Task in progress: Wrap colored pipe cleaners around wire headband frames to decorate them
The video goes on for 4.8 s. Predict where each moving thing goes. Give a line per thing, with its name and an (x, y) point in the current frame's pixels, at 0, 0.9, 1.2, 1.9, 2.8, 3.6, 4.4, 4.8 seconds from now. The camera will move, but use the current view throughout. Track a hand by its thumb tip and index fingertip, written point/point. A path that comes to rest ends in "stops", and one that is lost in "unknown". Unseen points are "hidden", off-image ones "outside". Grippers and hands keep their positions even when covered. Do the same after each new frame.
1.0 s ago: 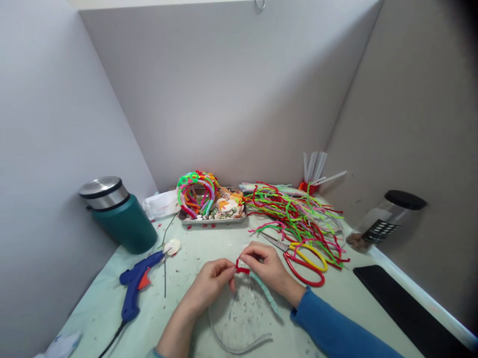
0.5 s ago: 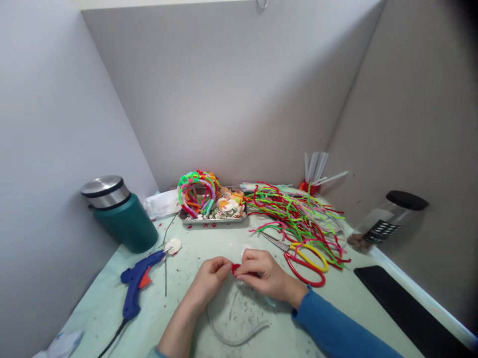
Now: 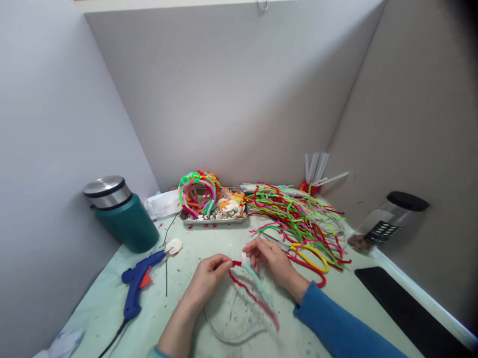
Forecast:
headband frame partly wrapped in mint green: (246, 267) (248, 267) (254, 274) (242, 264) (244, 260) (253, 269) (244, 269) (239, 271)
red pipe cleaner: (240, 284) (239, 263) (241, 266) (236, 262) (235, 283) (240, 263) (239, 267) (235, 273)
right hand: (256, 239)/(245, 252) (239, 266)/(242, 271) (246, 255)/(245, 261) (245, 265)/(241, 269) (258, 239)/(248, 245) (242, 258)/(245, 260) (242, 262)/(242, 267) (241, 287)/(240, 292)

